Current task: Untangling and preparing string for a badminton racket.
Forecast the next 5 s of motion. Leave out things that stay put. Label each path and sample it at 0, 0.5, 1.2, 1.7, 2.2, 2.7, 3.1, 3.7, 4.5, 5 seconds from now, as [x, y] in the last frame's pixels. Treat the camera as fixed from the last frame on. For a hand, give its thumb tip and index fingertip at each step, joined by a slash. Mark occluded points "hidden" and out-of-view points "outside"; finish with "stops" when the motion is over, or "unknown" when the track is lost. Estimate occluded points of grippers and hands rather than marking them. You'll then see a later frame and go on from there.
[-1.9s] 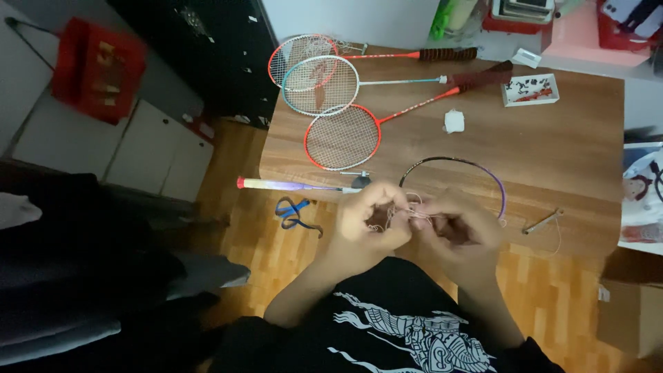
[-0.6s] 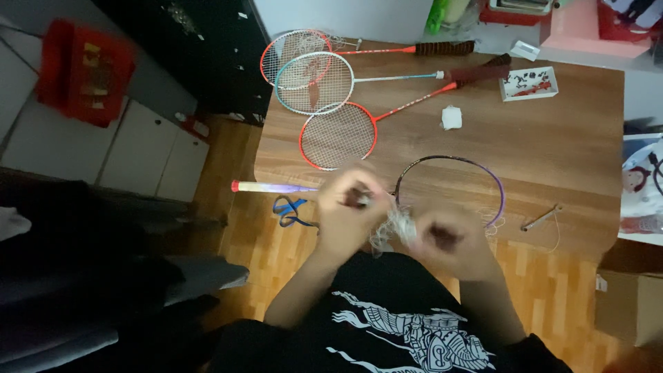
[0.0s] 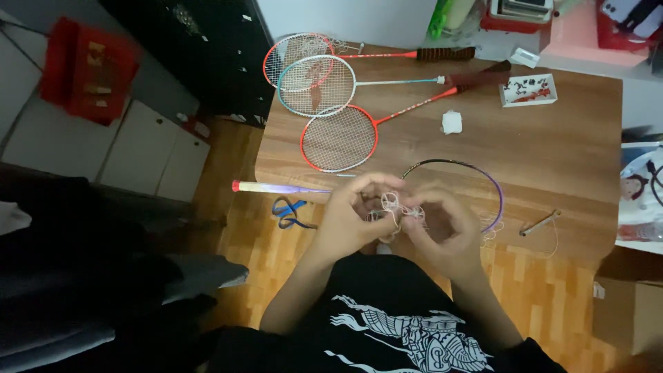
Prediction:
tangled white racket string: [398, 210] [376, 215] [402, 208] [406, 191] [385, 195] [393, 198] [377, 205] [388, 194] [415, 180] [369, 212]
left hand: [404, 218]/[401, 181] [338, 178]/[339, 170] [394, 203]/[394, 193] [399, 206]/[399, 187] [347, 171]/[349, 169] [368, 187]/[369, 173] [369, 181]/[376, 173] [361, 176]/[379, 179] [331, 182]/[334, 137] [340, 178]/[336, 166]
right hand: [400, 216]/[407, 196] [409, 227]/[419, 223] [400, 217]/[413, 194] [405, 203]/[414, 182] [458, 192]/[449, 191] [419, 177]/[425, 173] [388, 196]/[393, 174] [416, 171]/[410, 170] [455, 155]/[451, 152] [383, 179]/[398, 152]

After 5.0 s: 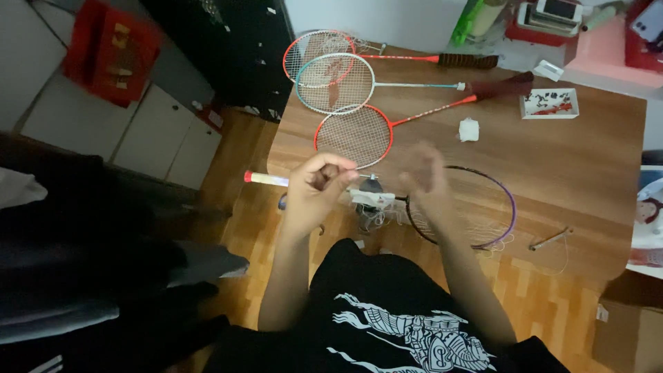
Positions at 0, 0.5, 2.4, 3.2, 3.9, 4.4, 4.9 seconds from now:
tangled white racket string: [383, 212] [367, 183] [396, 207] [360, 203] [359, 211] [368, 169] [394, 147]
left hand: [357, 176]/[354, 164] [307, 192]/[301, 167] [321, 203]/[332, 188] [360, 199]/[362, 199] [289, 232]/[304, 209] [251, 208]/[251, 196] [249, 224]/[244, 219]
right hand: [397, 181]/[414, 155] [408, 179]/[399, 176] [632, 360]/outside [528, 255]/[531, 249] [371, 204]/[365, 197] [372, 173]/[369, 168] [393, 171]/[385, 150]

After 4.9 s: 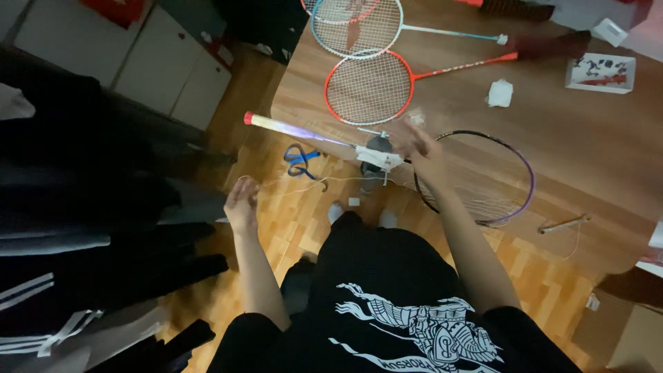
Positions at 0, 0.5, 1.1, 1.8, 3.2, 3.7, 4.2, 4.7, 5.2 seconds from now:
tangled white racket string: [414, 120] [420, 136] [436, 135] [370, 175] [387, 164] [376, 175] [375, 173] [378, 175] [381, 173]
left hand: [249, 186]/[244, 180] [267, 182]/[261, 177] [267, 194]/[274, 191] [360, 172]/[365, 163] [297, 153]/[300, 151] [374, 170]/[376, 162] [360, 167]/[359, 160] [372, 176]/[368, 159] [378, 174]/[379, 163]
right hand: [410, 146]/[404, 123] [417, 150]/[416, 141] [426, 151]/[423, 142] [382, 181]/[374, 179] [398, 160]/[398, 156] [384, 170]/[385, 165] [400, 161]/[410, 158] [379, 185]/[385, 174] [384, 172]/[389, 151]

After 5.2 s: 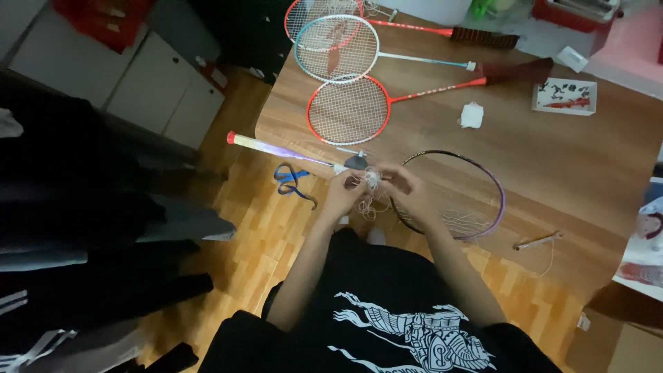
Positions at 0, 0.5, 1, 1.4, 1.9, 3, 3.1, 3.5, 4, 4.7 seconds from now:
tangled white racket string: [372, 185] [376, 180] [371, 182] [372, 185] [372, 183] [365, 185] [365, 187] [377, 181] [359, 185] [349, 182]
left hand: [369, 187]/[369, 175] [377, 183]/[372, 177] [374, 184]/[368, 170] [377, 188]/[372, 171] [371, 186]/[364, 174] [359, 187]/[363, 182] [356, 186]/[361, 183] [370, 177]/[374, 179] [338, 170]/[338, 171] [330, 172]/[326, 161]
right hand: [375, 184]/[379, 164] [380, 177]/[387, 168] [375, 187]/[376, 183] [375, 188]/[378, 185] [369, 189]/[373, 177] [356, 188]/[361, 174] [364, 186]/[369, 175] [404, 159]/[412, 155] [446, 143]/[431, 156] [370, 184]/[366, 182]

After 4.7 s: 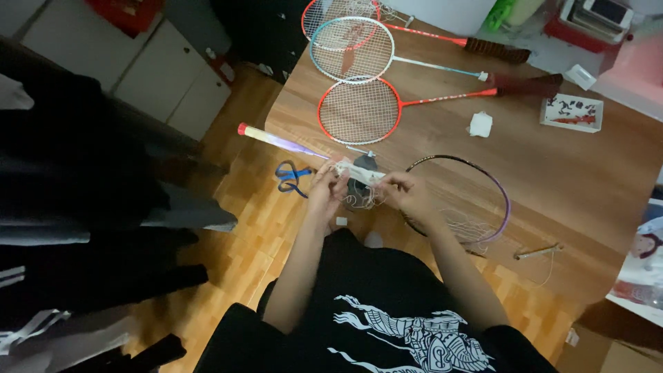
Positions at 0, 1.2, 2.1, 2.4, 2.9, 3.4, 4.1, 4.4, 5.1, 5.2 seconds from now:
tangled white racket string: [358, 184] [385, 160] [383, 190] [382, 189] [375, 186] [380, 192] [377, 193] [376, 199] [374, 186] [379, 186]
left hand: [341, 174]/[336, 163] [320, 171]/[327, 169] [381, 180]/[380, 168] [383, 180]/[380, 166] [363, 171]/[359, 160] [378, 188]/[375, 180] [373, 175]/[373, 171] [380, 180]/[372, 173] [369, 168]/[369, 166] [379, 173]/[376, 165]
right hand: [379, 188]/[376, 186] [423, 156]/[427, 166] [388, 184]/[392, 176] [388, 182]/[390, 173] [391, 191]/[391, 186] [383, 185]/[383, 184] [382, 192]/[379, 179] [384, 194]/[384, 187] [381, 188]/[389, 169] [378, 189]/[385, 173]

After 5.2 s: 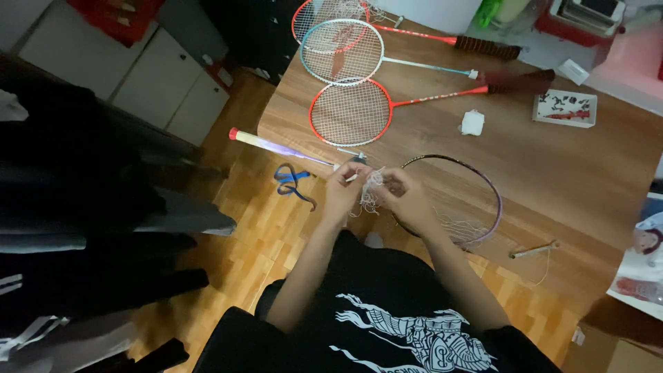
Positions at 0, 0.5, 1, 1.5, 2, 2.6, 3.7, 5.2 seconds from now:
tangled white racket string: [372, 186] [369, 188] [378, 177] [379, 172] [382, 175] [377, 183] [388, 177] [383, 177]
left hand: [371, 173]/[368, 165] [360, 174]/[361, 171] [375, 172]/[374, 169] [378, 175]/[368, 166] [380, 185]/[380, 179] [379, 186]/[377, 186] [386, 181]/[384, 170] [386, 185]/[386, 166]
right hand: [370, 189]/[378, 173] [381, 188]/[382, 188] [378, 181]/[387, 177] [386, 173]/[383, 176] [389, 174]/[394, 176] [382, 186]/[386, 180] [386, 181]/[389, 179] [388, 185]/[393, 179]

